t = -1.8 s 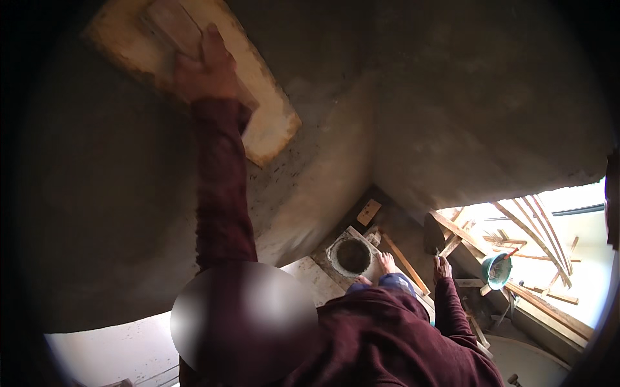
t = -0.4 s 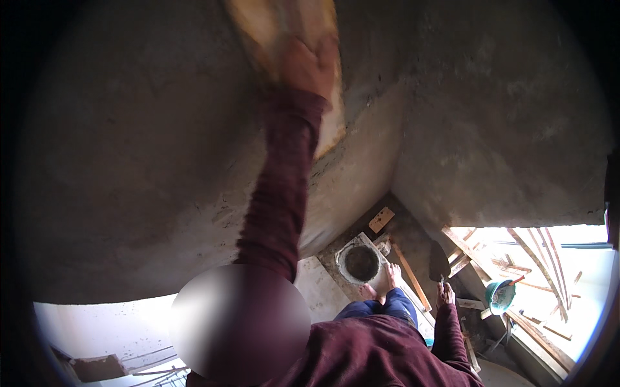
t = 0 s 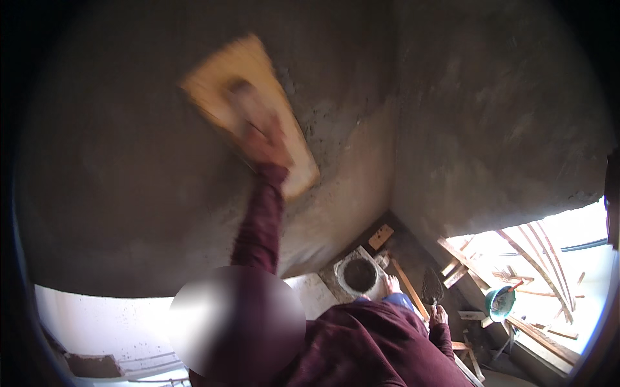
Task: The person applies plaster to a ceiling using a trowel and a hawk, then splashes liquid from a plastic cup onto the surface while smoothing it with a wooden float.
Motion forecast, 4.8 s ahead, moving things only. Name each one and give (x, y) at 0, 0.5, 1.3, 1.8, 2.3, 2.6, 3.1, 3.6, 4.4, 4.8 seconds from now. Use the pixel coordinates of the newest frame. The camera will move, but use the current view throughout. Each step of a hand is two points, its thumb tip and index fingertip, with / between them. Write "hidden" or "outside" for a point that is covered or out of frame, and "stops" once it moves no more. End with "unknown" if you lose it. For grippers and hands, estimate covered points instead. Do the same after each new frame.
wooden plastering float: (250, 111) (285, 157) (256, 192) (244, 163) (181, 173) (290, 179) (226, 173) (231, 173) (264, 187) (225, 178)
pointed metal trowel: (433, 288) (435, 241) (425, 233) (429, 253) (429, 273) (412, 269) (406, 306) (400, 314) (401, 317) (384, 316)
left hand: (277, 115)/(268, 121) (306, 171)/(291, 168) (269, 196)/(258, 191) (272, 174)/(257, 173) (194, 163)/(191, 161) (309, 188)/(291, 184) (254, 180)/(236, 175) (266, 179)/(255, 176) (285, 191)/(283, 192) (226, 177)/(225, 178)
right hand: (432, 306)/(434, 312) (444, 264)/(445, 265) (441, 255)/(444, 260) (439, 273)/(444, 276) (438, 293)/(442, 293) (425, 289)/(430, 285) (413, 314)/(419, 310) (397, 316)/(402, 310) (399, 307)/(402, 299) (385, 298)/(388, 293)

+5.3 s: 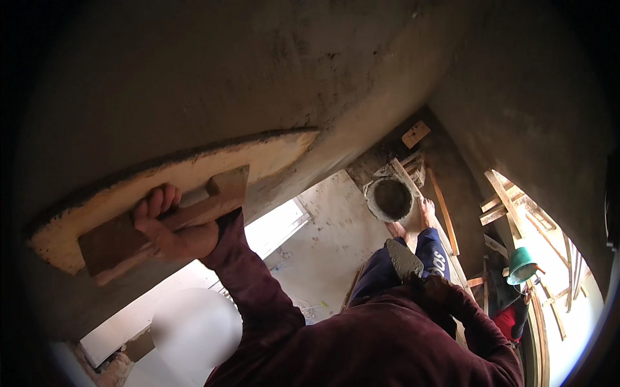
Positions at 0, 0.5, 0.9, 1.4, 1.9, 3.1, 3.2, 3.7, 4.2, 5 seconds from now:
wooden plastering float: (160, 193) (309, 179) (336, 266) (365, 296) (348, 291) (351, 301) (351, 303) (346, 300) (347, 293) (354, 292)
pointed metal trowel: (404, 261) (420, 265) (353, 122) (279, 107) (242, 117) (248, 117) (236, 115) (280, 80) (321, 59) (293, 72)
left hand: (138, 222)/(147, 202) (326, 181)/(319, 180) (339, 278)/(331, 272) (376, 302)/(374, 301) (356, 289)/(356, 290) (355, 304)/(360, 301) (355, 304)/(360, 302) (353, 303)/(358, 300) (353, 297)/(357, 293) (359, 294)/(360, 292)
right hand: (426, 290)/(427, 289) (435, 299)/(436, 292) (374, 155)/(368, 124) (335, 102)/(337, 69) (308, 126)/(310, 91) (305, 114)/(307, 76) (304, 115)/(308, 79) (349, 76)/(355, 48) (389, 45)/(389, 13) (366, 63)/(364, 33)

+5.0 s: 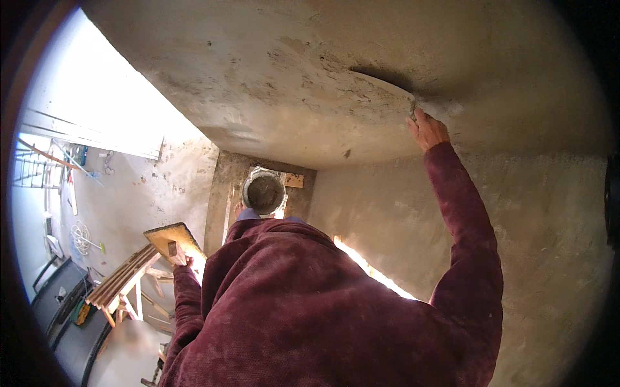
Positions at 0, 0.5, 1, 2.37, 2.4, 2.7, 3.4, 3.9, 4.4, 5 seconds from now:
wooden plastering float: (176, 247) (165, 245) (167, 241) (159, 243) (159, 244) (159, 244) (154, 251) (160, 252) (169, 259) (166, 263)
pointed metal trowel: (385, 87) (397, 100) (410, 94) (390, 108) (388, 110) (379, 114) (370, 122) (345, 90) (331, 110) (329, 104)
left hand: (180, 251)/(181, 251) (174, 251)/(173, 252) (177, 248)/(175, 248) (154, 251)/(158, 250) (152, 252)/(156, 251) (159, 253)/(164, 254) (155, 257)/(157, 257) (157, 259)/(160, 257) (175, 265)/(174, 265) (177, 268)/(174, 264)
right hand: (411, 122)/(420, 117) (419, 125)/(427, 120) (434, 125)/(442, 121) (413, 133)/(419, 129) (412, 134)/(419, 131) (402, 137)/(408, 134) (393, 142)/(399, 138) (369, 125)/(375, 118) (350, 128)/(358, 121) (353, 123)/(360, 116)

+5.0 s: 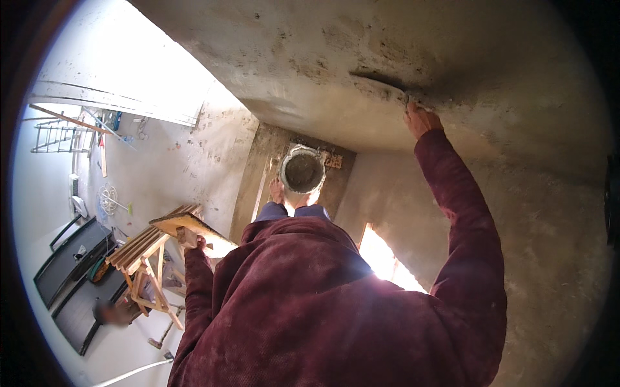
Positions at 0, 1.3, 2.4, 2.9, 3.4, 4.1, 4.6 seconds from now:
wooden plastering float: (192, 233) (206, 211) (195, 215) (182, 221) (178, 224) (174, 216) (171, 189)
pointed metal trowel: (382, 89) (400, 34) (395, 67) (378, 48) (365, 73) (381, 80) (403, 104)
left hand: (202, 239)/(199, 235) (218, 215)/(212, 211) (205, 218)/(198, 214) (192, 224)/(186, 220) (183, 224)/(178, 221) (162, 207)/(165, 200) (149, 191)/(158, 175)
right hand: (406, 114)/(413, 106) (432, 82)/(446, 76) (420, 89)/(434, 85) (404, 92)/(416, 86) (391, 98)/(401, 93) (405, 118)/(411, 110) (422, 131)/(428, 122)

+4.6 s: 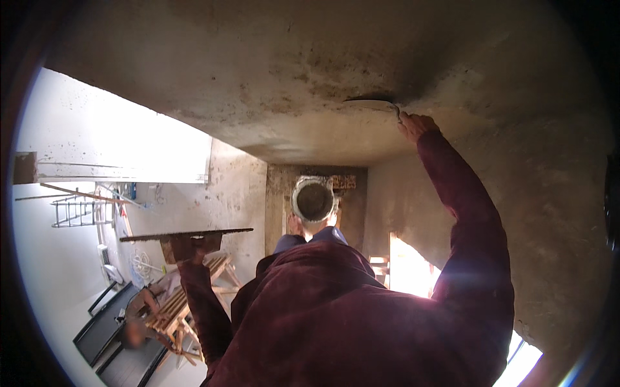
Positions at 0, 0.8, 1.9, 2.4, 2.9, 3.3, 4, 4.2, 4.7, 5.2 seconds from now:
wooden plastering float: (189, 239) (170, 151) (151, 205) (154, 206) (152, 202) (151, 213) (152, 209) stops
pointed metal trowel: (374, 106) (381, 55) (378, 30) (369, 23) (362, 35) (364, 61) (359, 45) (351, 35) (343, 27) (352, 80)
left hand: (170, 243)/(175, 228) (174, 184)/(189, 172) (153, 224)/(162, 206) (157, 228)/(162, 209) (154, 224)/(160, 206) (157, 229)/(160, 216) (156, 225)/(159, 212) (159, 223)/(163, 209) (165, 224)/(165, 211) (165, 224)/(165, 206)
right hand: (400, 125)/(404, 114) (421, 85)/(429, 77) (418, 69)/(432, 69) (406, 68)/(417, 63) (400, 67)/(412, 62) (393, 76)/(404, 68) (390, 77)/(403, 72) (386, 74)/(396, 71) (382, 79)/(393, 75) (378, 98)/(387, 89)

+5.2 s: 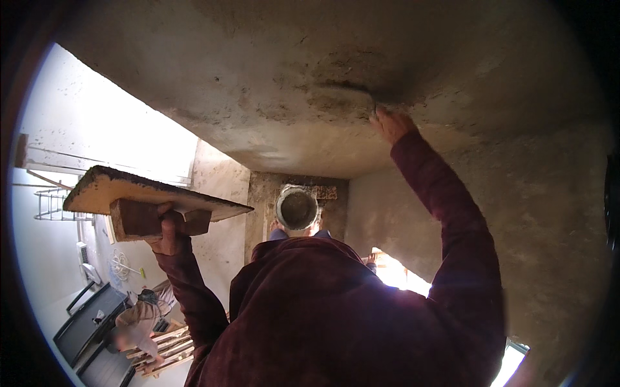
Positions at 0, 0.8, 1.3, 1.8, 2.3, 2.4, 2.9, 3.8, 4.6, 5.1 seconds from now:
wooden plastering float: (153, 201) outside (334, 105) (318, 95) (343, 69) (349, 104) (358, 90) (365, 73) (341, 50) (336, 103)
pointed metal trowel: (349, 97) (362, 208) (358, 251) (338, 240) (348, 245) (341, 248) (345, 253) (352, 275) (360, 260) (367, 244)
left hand: (167, 221)/(166, 204) (371, 2)/(360, 6) (344, 120)/(338, 112) (337, 111)/(332, 102) (360, 94)/(351, 89) (364, 124)/(358, 114) (371, 122)/(370, 119) (381, 100)/(370, 85) (353, 89)/(347, 82) (344, 128)/(340, 114)
right hand: (371, 115)/(379, 107) (363, 232)/(364, 230) (349, 270)/(349, 275) (333, 260)/(334, 264) (341, 261)/(339, 266) (337, 262)/(336, 267) (339, 268)/(338, 272) (345, 289)/(345, 294) (351, 278)/(351, 283) (355, 258)/(360, 255)

